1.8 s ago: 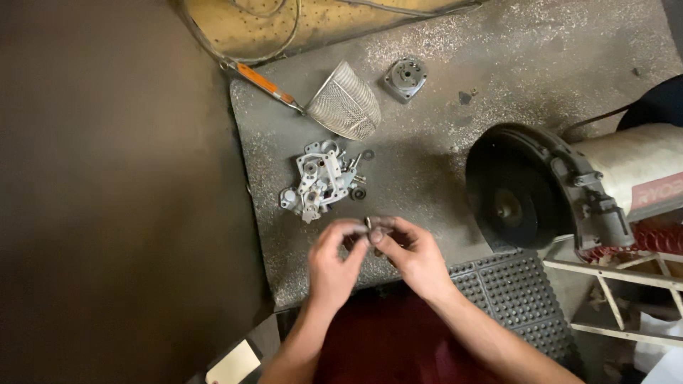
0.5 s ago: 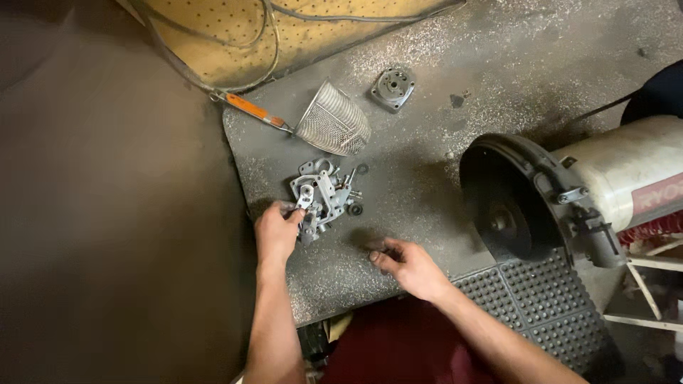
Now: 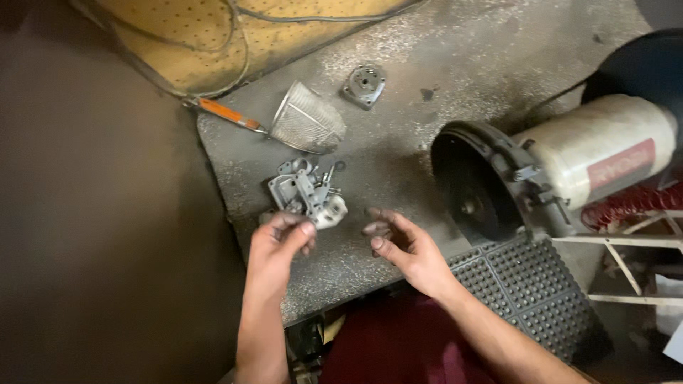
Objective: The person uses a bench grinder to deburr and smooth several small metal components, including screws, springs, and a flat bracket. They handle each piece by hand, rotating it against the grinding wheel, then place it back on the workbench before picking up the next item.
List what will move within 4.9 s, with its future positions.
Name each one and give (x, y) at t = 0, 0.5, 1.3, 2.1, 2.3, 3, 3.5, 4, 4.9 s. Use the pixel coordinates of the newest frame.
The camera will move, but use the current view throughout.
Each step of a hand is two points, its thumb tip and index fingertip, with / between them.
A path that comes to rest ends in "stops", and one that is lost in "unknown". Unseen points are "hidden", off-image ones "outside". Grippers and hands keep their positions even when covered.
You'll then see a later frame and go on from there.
flat metal bracket with holes and round boss: (326, 214) (396, 259) (471, 267) (484, 247) (484, 251) (477, 244) (495, 249) (496, 252) (503, 253)
left hand: (311, 228)/(310, 226) (383, 269)/(380, 253) (465, 276)/(464, 264) (483, 251)/(484, 258) (492, 258)/(490, 258) (477, 248)/(478, 251) (498, 255)/(499, 261) (499, 257)/(502, 262) (497, 253)/(497, 267)
right hand: (373, 240)/(369, 215) (418, 277)/(411, 245) (489, 282)/(475, 271) (493, 256)/(486, 259) (496, 264)/(494, 261) (487, 253)/(482, 257) (508, 262)/(502, 263) (511, 266)/(507, 265) (511, 268)/(510, 265)

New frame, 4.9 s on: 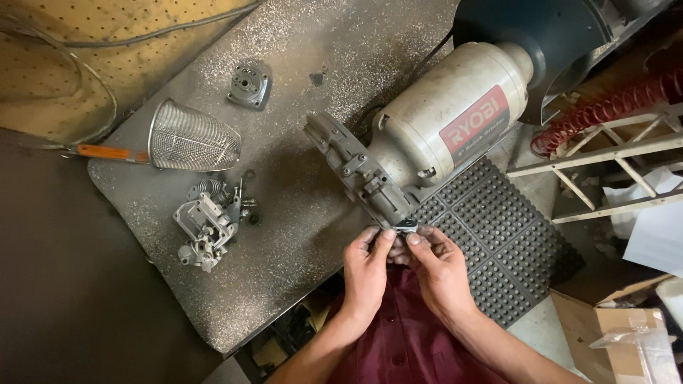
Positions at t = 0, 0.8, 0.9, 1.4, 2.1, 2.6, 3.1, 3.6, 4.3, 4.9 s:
flat metal bracket with holes and round boss: (399, 227) (410, 229) (409, 228) (410, 226) (387, 230) (393, 228) (384, 226) (395, 228) (373, 229) (384, 226)
left hand: (391, 229)/(397, 243) (403, 230)/(413, 237) (402, 230)/(411, 234) (401, 228)/(410, 238) (379, 230)/(386, 233) (388, 230)/(393, 236) (379, 232)/(386, 237) (391, 231)/(396, 238) (369, 235)/(378, 241) (379, 229)/(385, 237)
right hand: (412, 239)/(412, 236) (424, 243)/(421, 235) (422, 242)/(423, 234) (422, 240)/(426, 233) (398, 235)/(399, 229) (409, 237)/(410, 233) (400, 237)/(401, 235) (411, 237)/(411, 233) (393, 241)/(393, 236) (399, 236)/(400, 236)

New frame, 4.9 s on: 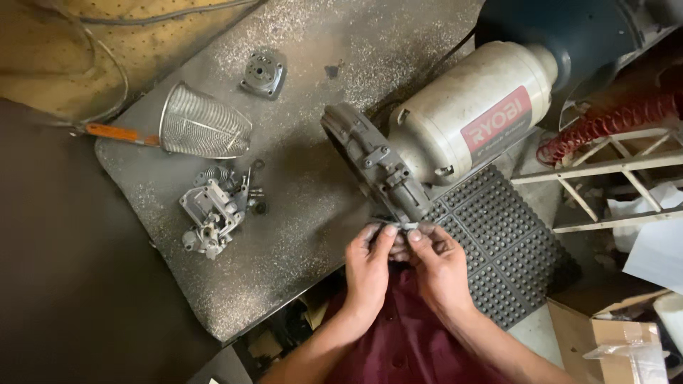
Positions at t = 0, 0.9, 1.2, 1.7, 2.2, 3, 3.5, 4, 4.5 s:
flat metal bracket with holes and round boss: (397, 224) (405, 275) (400, 269) (411, 271) (406, 252) (401, 237) (400, 236) (394, 242) (408, 239)
left hand: (392, 226)/(397, 234) (397, 285)/(402, 268) (397, 278)/(396, 262) (399, 270)/(409, 262) (400, 266)/(399, 266) (392, 238)/(390, 253) (391, 233)/(393, 248) (386, 248)/(385, 263) (403, 246)/(407, 254)
right hand: (411, 234)/(412, 234) (428, 293)/(427, 262) (422, 287)/(418, 253) (433, 274)/(405, 250) (416, 265)/(411, 239) (406, 232)/(411, 233) (408, 227)/(409, 228) (402, 237)/(407, 243) (418, 243)/(412, 230)

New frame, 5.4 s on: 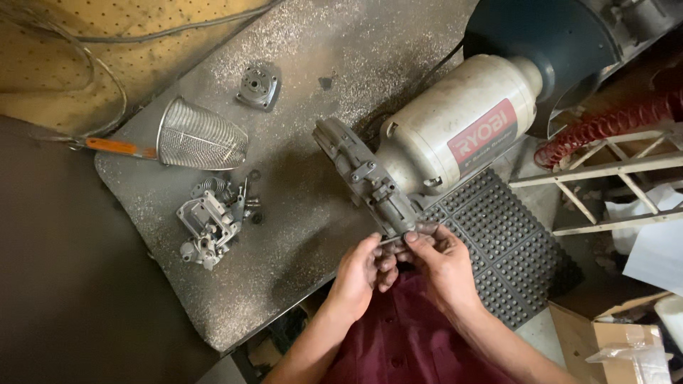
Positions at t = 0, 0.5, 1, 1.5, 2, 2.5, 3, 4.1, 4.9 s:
flat metal bracket with holes and round boss: (394, 239) (394, 237) (400, 238) (395, 234) (396, 237) (403, 246) (391, 237) (379, 235) (413, 263)
left hand: (376, 236)/(385, 253) (374, 226)/(382, 245) (379, 234)/(388, 243) (377, 230)/(387, 236) (387, 238)/(384, 238) (396, 244)/(394, 247) (382, 237)/(382, 246) (371, 237)/(370, 242) (401, 269)/(398, 255)
right hand: (409, 236)/(415, 231) (408, 236)/(420, 232) (408, 243)/(428, 243) (411, 237)/(420, 236) (420, 240)/(418, 239) (410, 256)/(404, 258) (401, 242)/(397, 250) (389, 240)/(390, 251) (421, 275)/(420, 254)

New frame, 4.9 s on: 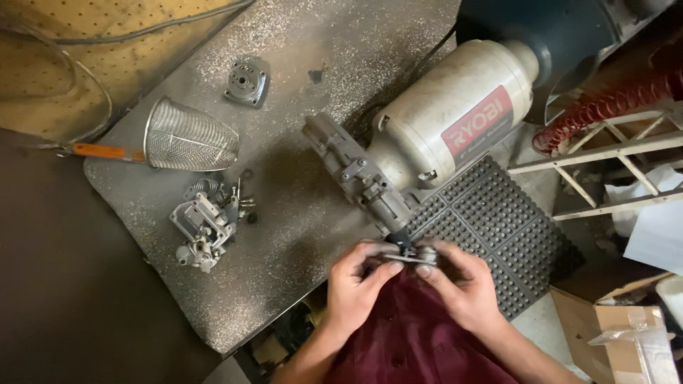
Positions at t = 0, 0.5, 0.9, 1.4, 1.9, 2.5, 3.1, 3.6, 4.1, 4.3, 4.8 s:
flat metal bracket with holes and round boss: (411, 257) (398, 242) (391, 236) (385, 238) (378, 238) (379, 240) (392, 239) (396, 234) (389, 232) (388, 236) (396, 230)
left hand: (399, 264)/(396, 250) (388, 254)/(387, 258) (386, 241)/(386, 248) (379, 249)/(377, 256) (374, 252)/(373, 257) (389, 258)/(384, 259) (387, 240)/(383, 232) (388, 236)/(390, 242) (380, 237)/(386, 240) (383, 242)/(385, 244) (393, 240)/(395, 244)
right hand: (420, 269)/(418, 247) (405, 251)/(398, 256) (400, 233)/(396, 242) (389, 239)/(390, 255) (380, 238)/(385, 260) (379, 243)/(392, 257) (392, 250)/(395, 249) (389, 245)/(395, 246) (384, 241)/(392, 254) (399, 248)/(403, 265) (417, 228)/(417, 238)

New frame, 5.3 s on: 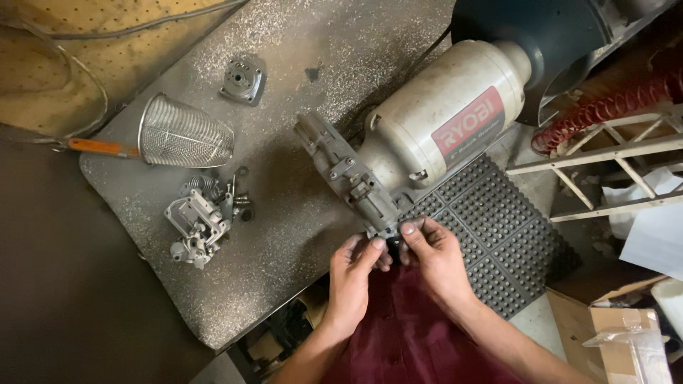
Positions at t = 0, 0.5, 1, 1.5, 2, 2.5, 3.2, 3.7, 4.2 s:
flat metal bracket with holes and round boss: (384, 233) (390, 231) (376, 239) (382, 250) (389, 250) (392, 248) (391, 239) (378, 238) (377, 233)
left hand: (380, 241)/(383, 246) (390, 244)/(392, 248) (378, 247)/(381, 254) (382, 263)/(366, 243) (384, 265)/(373, 239) (386, 265)/(379, 238) (378, 250)/(386, 243) (371, 237)/(386, 240) (369, 229)/(380, 231)
right hand: (403, 225)/(405, 238) (401, 227)/(401, 241) (387, 231)/(389, 247) (395, 252)/(390, 259) (403, 254)/(395, 257) (404, 257)/(400, 254) (388, 252)/(385, 255) (384, 245)/(382, 254) (383, 237)/(382, 243)

